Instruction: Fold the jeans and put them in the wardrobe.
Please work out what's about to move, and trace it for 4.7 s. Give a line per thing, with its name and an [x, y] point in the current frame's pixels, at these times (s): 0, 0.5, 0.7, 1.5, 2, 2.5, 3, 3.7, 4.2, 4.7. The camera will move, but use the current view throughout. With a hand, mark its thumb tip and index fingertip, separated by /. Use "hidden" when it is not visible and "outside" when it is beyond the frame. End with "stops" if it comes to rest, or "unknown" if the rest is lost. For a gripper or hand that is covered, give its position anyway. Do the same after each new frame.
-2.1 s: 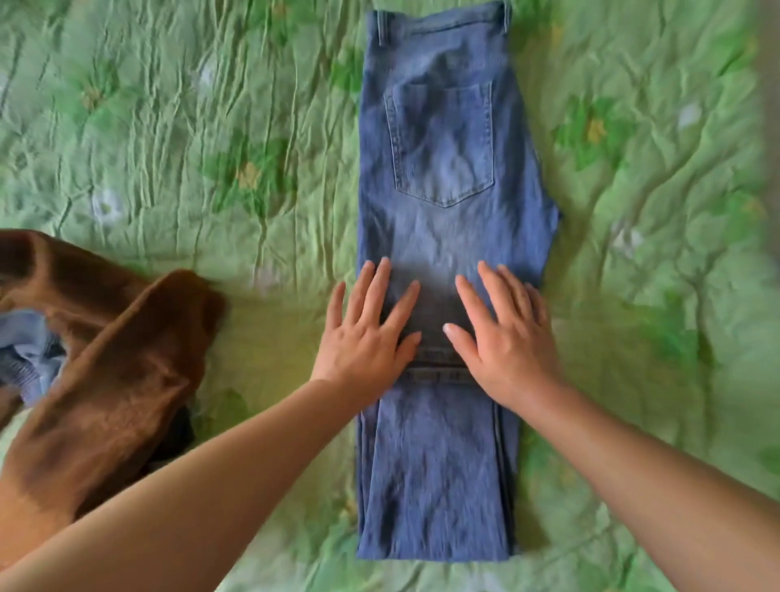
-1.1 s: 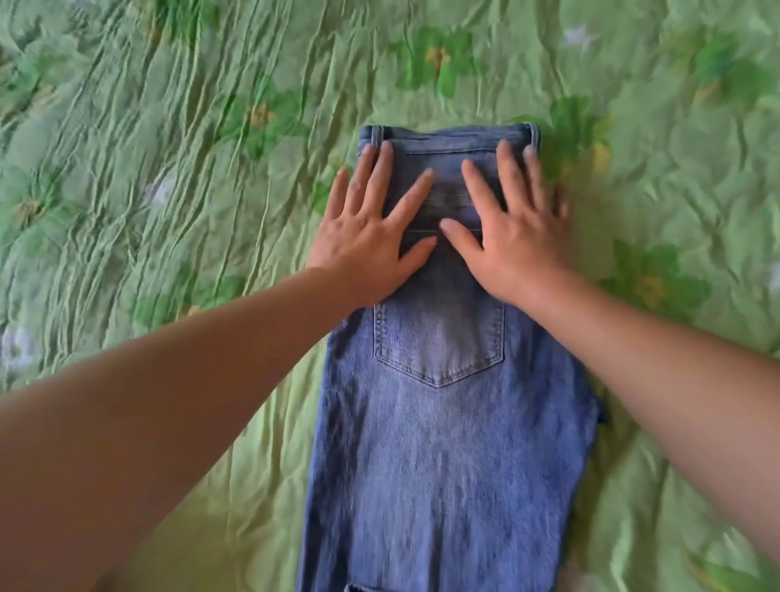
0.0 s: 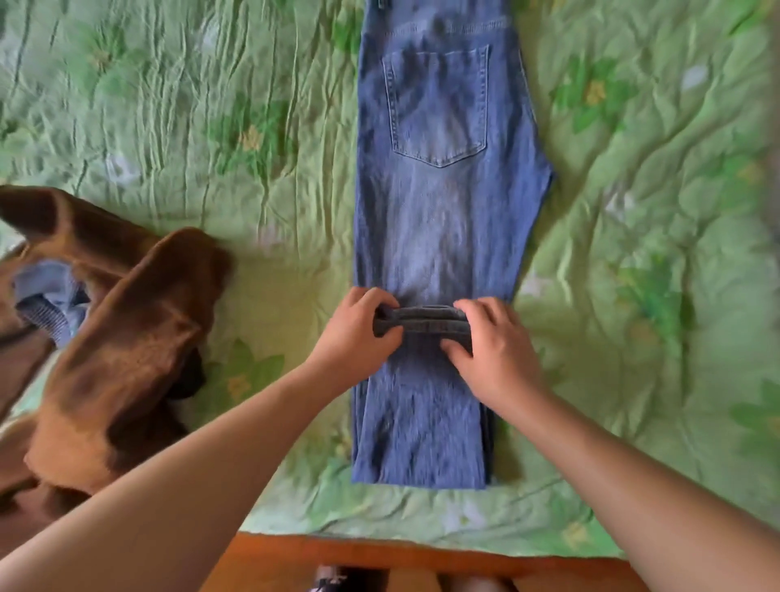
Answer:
blue jeans: [439, 226] [440, 226] [441, 226] [440, 182] [444, 180] [444, 226] [440, 249] [442, 224] [443, 213] [442, 215]
left hand: [396, 330]/[395, 307] [375, 373]/[386, 353] [390, 327]/[396, 325] [377, 217]/[382, 225] [374, 320]/[385, 312] [381, 365]/[386, 363] [387, 196]/[373, 193] [378, 134]/[378, 135] [384, 327]/[387, 324] [377, 338]/[370, 335]
right hand: [448, 345]/[461, 308] [456, 358]/[457, 360] [456, 332]/[449, 324] [466, 220]/[453, 235] [469, 311]/[465, 305] [465, 362]/[453, 362] [453, 202]/[464, 197] [460, 146]/[459, 139] [466, 335]/[466, 326] [474, 334]/[482, 322]

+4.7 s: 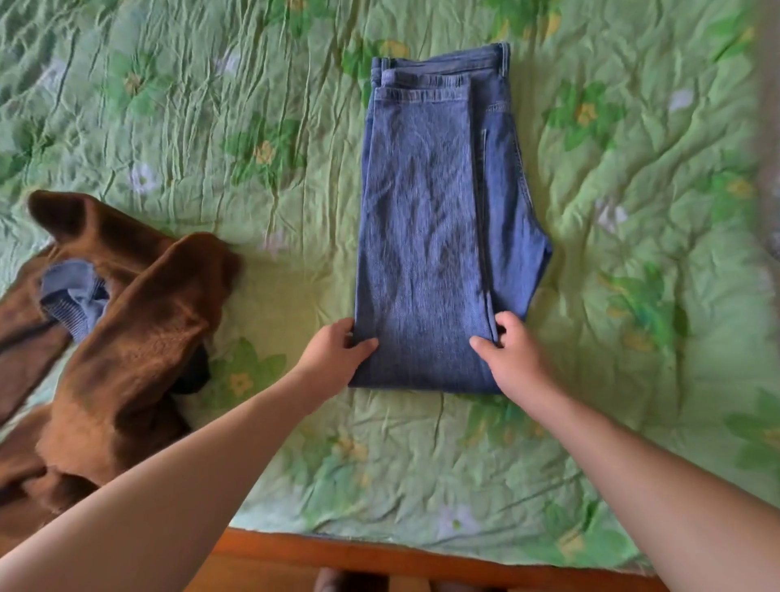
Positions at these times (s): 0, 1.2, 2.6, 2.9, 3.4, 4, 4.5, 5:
blue jeans: [441, 226] [440, 179] [451, 248] [443, 248] [443, 248] [451, 258] [459, 239] [458, 228]
left hand: [375, 341]/[369, 337] [373, 234]/[376, 222] [385, 196]/[378, 199] [396, 222]/[378, 163] [413, 273]/[408, 221] [422, 212]/[409, 156] [405, 185]/[406, 165] [398, 311]/[405, 265]
right hand: [470, 339]/[479, 328] [481, 232]/[486, 220] [492, 203]/[497, 204] [487, 220]/[510, 168] [443, 266]/[452, 216] [452, 222]/[477, 165] [517, 191]/[523, 164] [485, 324]/[490, 279]

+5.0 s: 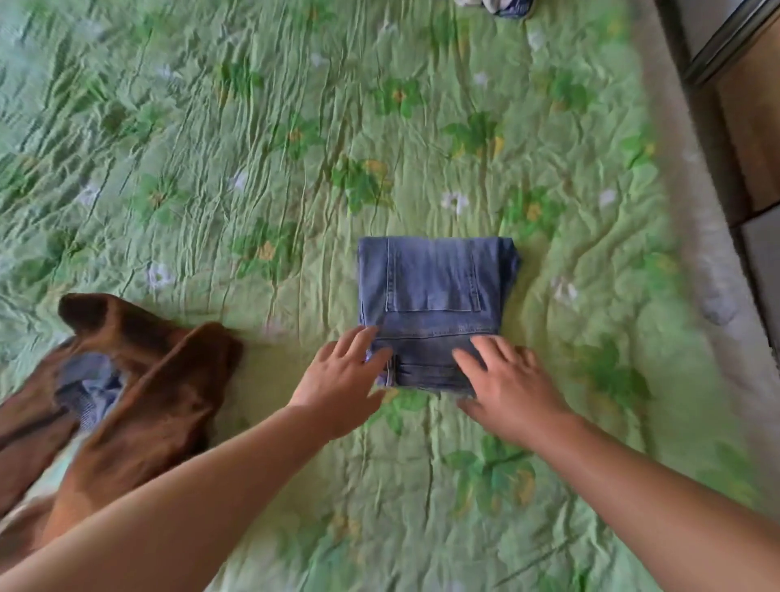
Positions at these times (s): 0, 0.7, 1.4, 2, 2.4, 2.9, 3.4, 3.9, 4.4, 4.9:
blue jeans: [433, 311] [433, 304] [439, 317] [662, 528] hidden hidden hidden hidden hidden hidden
left hand: [384, 388]/[389, 345] [415, 306]/[410, 270] [394, 304]/[384, 295] [521, 461]/[440, 374] unknown
right hand: [463, 396]/[464, 354] [425, 305]/[434, 274] [470, 314]/[482, 298] outside unknown

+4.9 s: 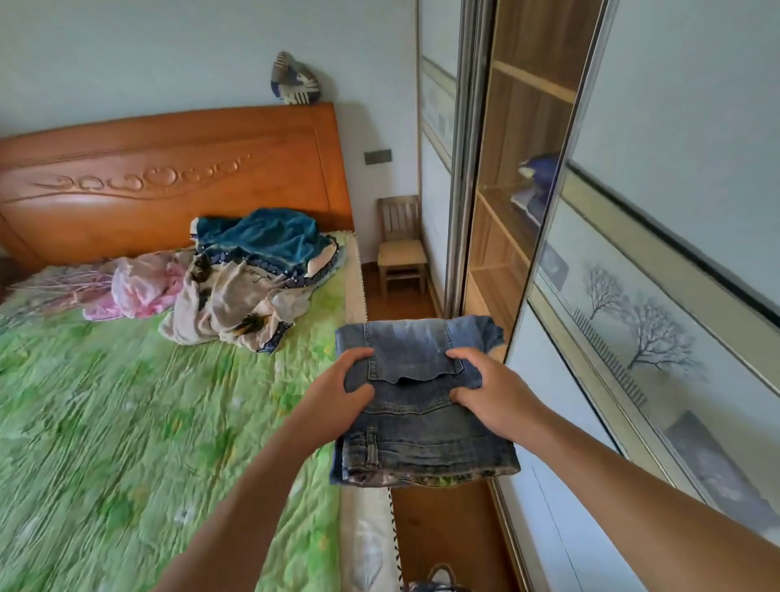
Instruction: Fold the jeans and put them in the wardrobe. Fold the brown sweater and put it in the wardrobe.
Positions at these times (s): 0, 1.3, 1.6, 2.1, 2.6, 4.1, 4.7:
blue jeans: [420, 400] [442, 152] [448, 110] [481, 34] [563, 58] [641, 84] [603, 60]
left hand: [370, 383]/[376, 351] [422, 141]/[435, 125] [436, 98]/[451, 87] [487, 9]/[499, 1] [564, 29]/[581, 14] [639, 60]/[668, 55] [503, 99]/[505, 100]
right hand: [449, 387]/[445, 347] [462, 144]/[468, 128] [466, 95]/[473, 79] [494, 8]/outside [582, 43]/[592, 23] [657, 50]/[664, 67] [510, 95]/[515, 106]

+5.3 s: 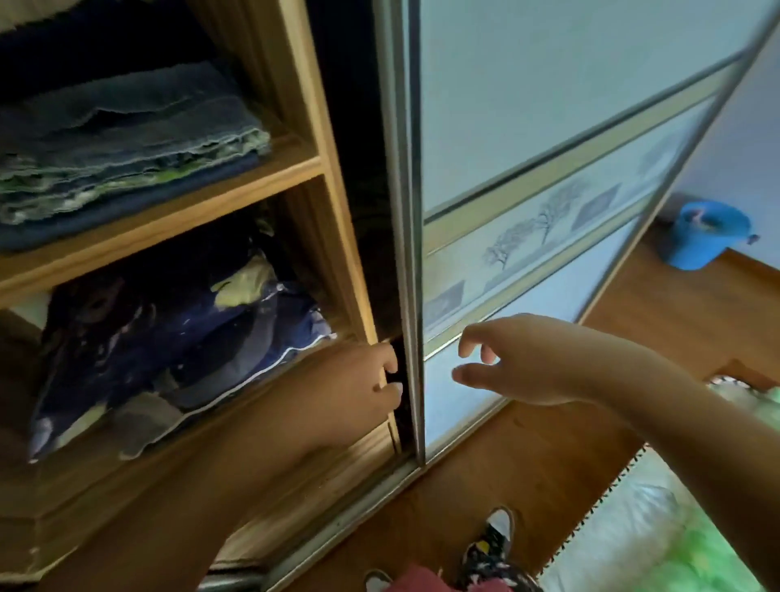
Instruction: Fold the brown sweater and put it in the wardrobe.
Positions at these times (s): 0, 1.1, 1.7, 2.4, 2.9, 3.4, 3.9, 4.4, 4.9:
left hand: [401, 380]/[396, 375] outside outside outside outside outside outside unknown
right hand: [449, 368]/[452, 350] outside outside outside outside outside outside outside unknown

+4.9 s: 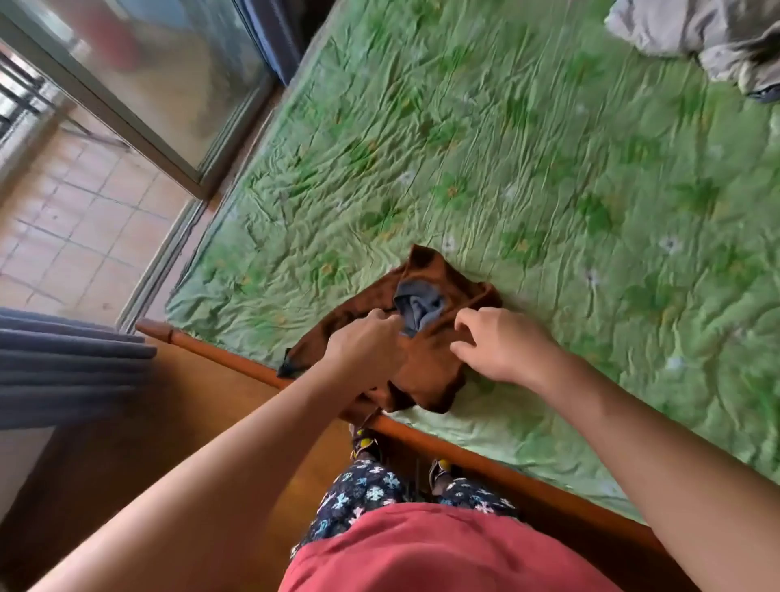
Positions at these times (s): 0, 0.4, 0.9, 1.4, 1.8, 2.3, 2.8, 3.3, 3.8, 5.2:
brown sweater: [420, 332] [425, 323] [431, 337] [434, 333] [434, 247] [457, 104] [398, 133] [344, 162] [414, 112] [420, 115]
left hand: [400, 342]/[400, 326] [384, 312]/[394, 308] [402, 295]/[409, 296] [423, 247]/[431, 246] [420, 63]/[438, 52] outside outside outside [248, 1]/outside outside
right hand: [449, 341]/[458, 328] [421, 331]/[418, 324] [429, 334]/[443, 332] [471, 305]/[504, 334] [568, 224]/[550, 223] [622, 33]/[615, 39] [487, 93]/[482, 80] [391, 190]/[406, 200] outside outside

